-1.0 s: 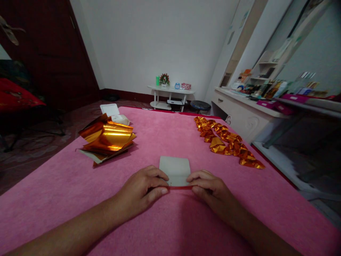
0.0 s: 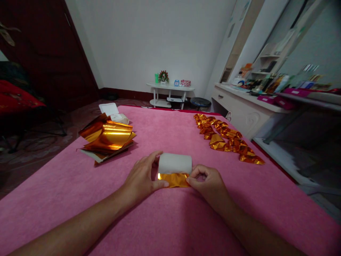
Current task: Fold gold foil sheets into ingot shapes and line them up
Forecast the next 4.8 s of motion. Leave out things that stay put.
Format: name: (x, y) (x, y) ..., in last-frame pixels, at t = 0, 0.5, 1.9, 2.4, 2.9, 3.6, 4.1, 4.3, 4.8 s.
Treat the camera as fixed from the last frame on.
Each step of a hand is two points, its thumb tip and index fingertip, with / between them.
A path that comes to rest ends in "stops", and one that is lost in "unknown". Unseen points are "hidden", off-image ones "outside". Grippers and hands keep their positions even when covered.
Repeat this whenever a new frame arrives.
gold foil sheet with white backing: (175, 171) (174, 164) (174, 163) (177, 163) (177, 164) (177, 165) (177, 165) (177, 165) (176, 171)
left hand: (167, 183)/(164, 153) (166, 171)/(159, 151) (167, 172)/(168, 173) (166, 173)/(167, 175) (166, 173)/(164, 175) (166, 173)/(163, 178) (167, 174)/(163, 178) (166, 174)/(162, 178) (165, 174)/(163, 173)
right hand: (188, 177)/(192, 180) (189, 171)/(192, 171) (190, 171)/(189, 172) (192, 169)/(195, 174) (193, 170)/(197, 175) (193, 170)/(199, 176) (194, 170)/(200, 177) (193, 170)/(199, 177) (188, 172)/(197, 176)

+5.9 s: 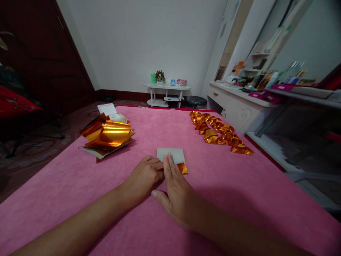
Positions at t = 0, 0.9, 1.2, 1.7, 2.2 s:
left hand: (166, 179)/(165, 179) (161, 182)/(167, 179) (160, 187)/(165, 182) (210, 190)/(206, 159) (185, 195)/(180, 160)
right hand: (156, 193)/(162, 160) (169, 204)/(177, 165) (150, 228)/(163, 171) (179, 202)/(173, 176) (178, 206)/(178, 170)

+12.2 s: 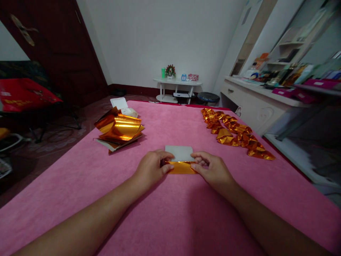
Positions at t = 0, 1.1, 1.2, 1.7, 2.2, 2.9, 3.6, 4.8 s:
gold foil sheet with white backing: (180, 161) (181, 165) (183, 170) (191, 178) (183, 175) (179, 172) stops
left hand: (172, 165)/(175, 160) (180, 177)/(176, 177) (180, 180)/(176, 180) (175, 140)/(162, 154) (177, 157)/(172, 159) (174, 158)/(167, 142) (177, 164)/(176, 150) (178, 159)/(178, 156)
right hand: (193, 165)/(191, 157) (183, 176)/(186, 181) (186, 178)/(189, 184) (209, 147)/(214, 164) (203, 149)/(202, 157) (194, 157)/(196, 150) (189, 165)/(187, 150) (188, 160)/(185, 153)

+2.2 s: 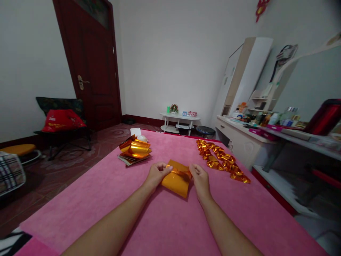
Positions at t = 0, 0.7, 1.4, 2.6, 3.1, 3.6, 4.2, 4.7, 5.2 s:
left hand: (174, 167)/(171, 171) (172, 169)/(168, 160) (174, 176)/(174, 167) (175, 172)/(175, 171) (173, 171)/(174, 170) (174, 171)/(173, 165) (174, 172)/(173, 169) stops
right hand: (191, 165)/(191, 172) (185, 171)/(188, 167) (182, 178)/(181, 167) (182, 175)/(180, 170) (185, 171)/(185, 170) (186, 171)/(189, 172) (187, 170)/(190, 166) stops

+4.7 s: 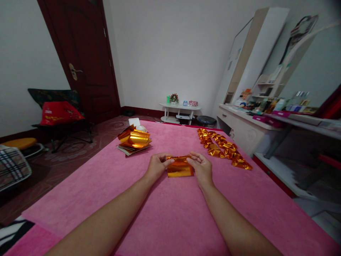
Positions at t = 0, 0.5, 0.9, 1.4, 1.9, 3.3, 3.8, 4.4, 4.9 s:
right hand: (188, 158)/(191, 153) (188, 159)/(190, 154) (188, 158)/(190, 156) (188, 159)/(190, 156) (188, 159)/(190, 156) (189, 157)/(190, 158) (186, 159)/(188, 160) (188, 158)/(191, 160) (182, 160)/(182, 163)

